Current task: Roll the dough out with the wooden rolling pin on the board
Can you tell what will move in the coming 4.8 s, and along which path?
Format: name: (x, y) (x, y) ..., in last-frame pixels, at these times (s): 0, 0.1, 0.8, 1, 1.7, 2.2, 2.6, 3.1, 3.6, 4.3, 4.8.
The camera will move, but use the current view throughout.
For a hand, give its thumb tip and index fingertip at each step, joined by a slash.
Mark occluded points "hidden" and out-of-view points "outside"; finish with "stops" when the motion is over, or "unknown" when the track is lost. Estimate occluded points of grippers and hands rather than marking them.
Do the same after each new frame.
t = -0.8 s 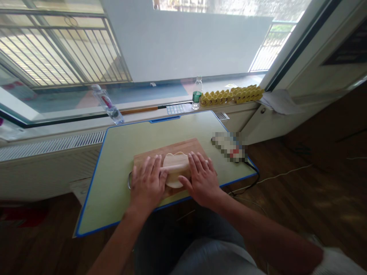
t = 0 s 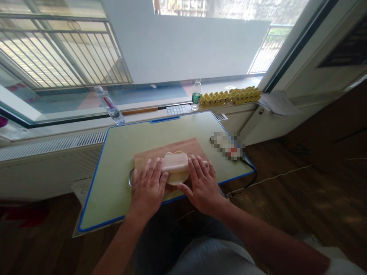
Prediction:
wooden rolling pin: (174, 168) (175, 172) (174, 171) (174, 169) (175, 172) (175, 166) (172, 173) (174, 182) (174, 181) (175, 180) (173, 174)
left hand: (165, 175)/(163, 159) (166, 183)/(163, 166) (166, 184)/(164, 167) (166, 180)/(163, 164) (167, 188)/(165, 170) (169, 176)/(168, 165) (164, 167)/(162, 172) (161, 175)/(160, 163) (163, 174)/(162, 163) (165, 174)/(164, 163) (164, 166)/(164, 157)
right hand: (179, 184)/(188, 159) (181, 192)/(190, 165) (181, 194)/(189, 167) (182, 187)/(187, 163) (185, 192)/(189, 168) (184, 168)/(184, 158) (186, 162)/(187, 151) (188, 175)/(189, 162) (187, 173)/(190, 159) (187, 171)/(190, 157) (186, 163)/(189, 150)

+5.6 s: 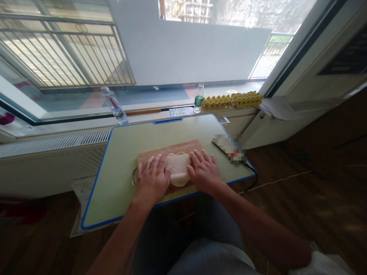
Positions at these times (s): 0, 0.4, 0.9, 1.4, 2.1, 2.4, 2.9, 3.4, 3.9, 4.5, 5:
left hand: (168, 168)/(167, 158) (168, 168)/(167, 157) (168, 176)/(168, 164) (170, 175)/(168, 163) (170, 173)/(169, 161) (169, 159)/(167, 150) (168, 163)/(164, 151) (170, 170)/(167, 158) (172, 173)/(167, 160) (172, 171)/(166, 160) (171, 164)/(166, 155)
right hand: (189, 165)/(191, 153) (188, 163)/(190, 150) (191, 171)/(191, 158) (191, 169)/(190, 156) (189, 168)/(190, 155) (185, 157)/(189, 144) (186, 159)/(189, 146) (187, 164)/(189, 151) (189, 169)/(190, 157) (187, 166)/(189, 155) (186, 160)/(189, 150)

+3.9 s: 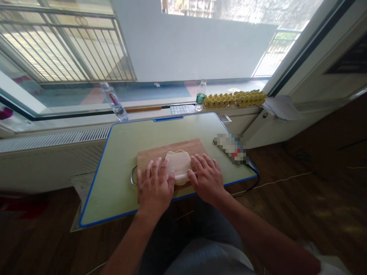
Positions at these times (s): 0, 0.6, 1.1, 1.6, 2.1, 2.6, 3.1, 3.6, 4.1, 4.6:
wooden rolling pin: (179, 177) (178, 176) (177, 171) (176, 166) (177, 167) (178, 171) (178, 169) (178, 167) (177, 162) (177, 161)
left hand: (171, 172)/(167, 159) (172, 170)/(166, 158) (171, 163)/(166, 154) (171, 157)/(167, 150) (171, 159)/(167, 151) (173, 167)/(170, 156) (172, 164)/(169, 155) (172, 163)/(169, 152) (170, 155)/(167, 147) (169, 154)/(167, 145)
right hand: (189, 168)/(191, 156) (187, 165)/(190, 154) (186, 159)/(189, 149) (186, 154)/(188, 146) (186, 154)/(187, 146) (186, 161)/(186, 151) (187, 160)/(186, 151) (187, 156)/(187, 146) (186, 152)/(186, 140) (187, 151)/(186, 139)

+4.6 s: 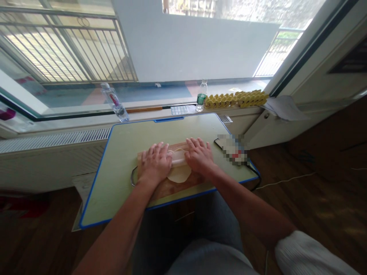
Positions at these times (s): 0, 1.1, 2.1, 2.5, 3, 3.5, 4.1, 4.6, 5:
wooden rolling pin: (177, 162) (178, 165) (176, 159) (175, 157) (177, 160) (177, 164) (176, 165) (175, 158) (173, 155)
left hand: (170, 155)/(167, 146) (171, 159)/(168, 149) (171, 152)/(168, 144) (170, 144)/(167, 139) (172, 150)/(168, 143) (172, 155)/(169, 147) (171, 155)/(168, 147) (168, 148)/(166, 145) (168, 146)/(165, 142)
right hand: (187, 152)/(187, 140) (185, 151)/(186, 140) (183, 146)/(184, 136) (182, 141)/(183, 132) (183, 146)/(183, 137) (185, 150)/(183, 144) (182, 151)/(183, 144) (178, 148)/(183, 141) (176, 144)/(181, 138)

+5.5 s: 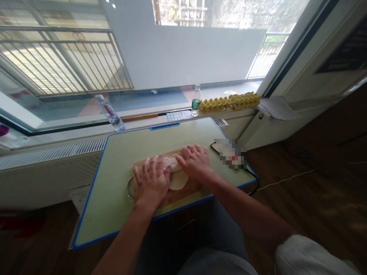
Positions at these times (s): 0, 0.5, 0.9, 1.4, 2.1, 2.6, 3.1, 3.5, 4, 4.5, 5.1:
wooden rolling pin: (173, 167) (172, 165) (171, 159) (172, 162) (171, 158) (172, 162) (171, 158) (170, 155) (169, 153) (171, 158) (170, 155)
left hand: (168, 167)/(163, 159) (167, 162)/(163, 155) (165, 153)/(162, 149) (166, 155)/(162, 150) (165, 150)/(162, 146) (167, 156)/(164, 150) (166, 148)/(163, 145) (166, 146)/(163, 143) (162, 140)/(160, 141) (164, 151)/(162, 150) (164, 144)/(162, 145)
right hand: (177, 156)/(182, 148) (177, 154)/(181, 147) (175, 148)/(180, 143) (176, 149)/(180, 143) (174, 146)/(179, 139) (177, 151)/(180, 145) (174, 146)/(178, 139) (172, 144)/(177, 137) (174, 140)/(178, 136) (178, 148)/(180, 143) (173, 143)/(177, 139)

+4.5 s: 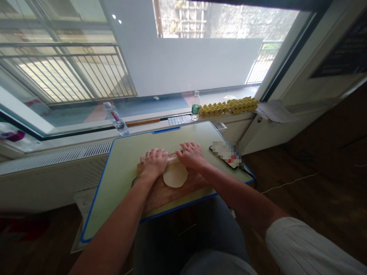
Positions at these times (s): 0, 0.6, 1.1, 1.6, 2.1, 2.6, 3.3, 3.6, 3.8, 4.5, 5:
wooden rolling pin: (172, 160) (171, 157) (170, 156) (170, 155) (171, 158) (174, 163) (172, 157) (171, 156) (170, 154) (173, 150) (188, 147)
left hand: (166, 153)/(164, 152) (166, 147)/(164, 147) (165, 141)/(163, 143) (165, 142)/(163, 143) (166, 147)/(164, 146) (169, 158)/(165, 153) (168, 151)/(164, 149) (167, 145)/(163, 145) (165, 144)/(162, 144) (167, 141)/(162, 143) (183, 178)/(181, 170)
right hand: (179, 151)/(181, 146) (174, 146)/(178, 142) (172, 140)/(178, 137) (172, 140)/(177, 137) (176, 145)/(179, 141) (179, 156)/(182, 149) (175, 147)/(180, 146) (172, 142)/(178, 141) (172, 140)/(177, 139) (179, 151)/(180, 148) (191, 152)/(195, 152)

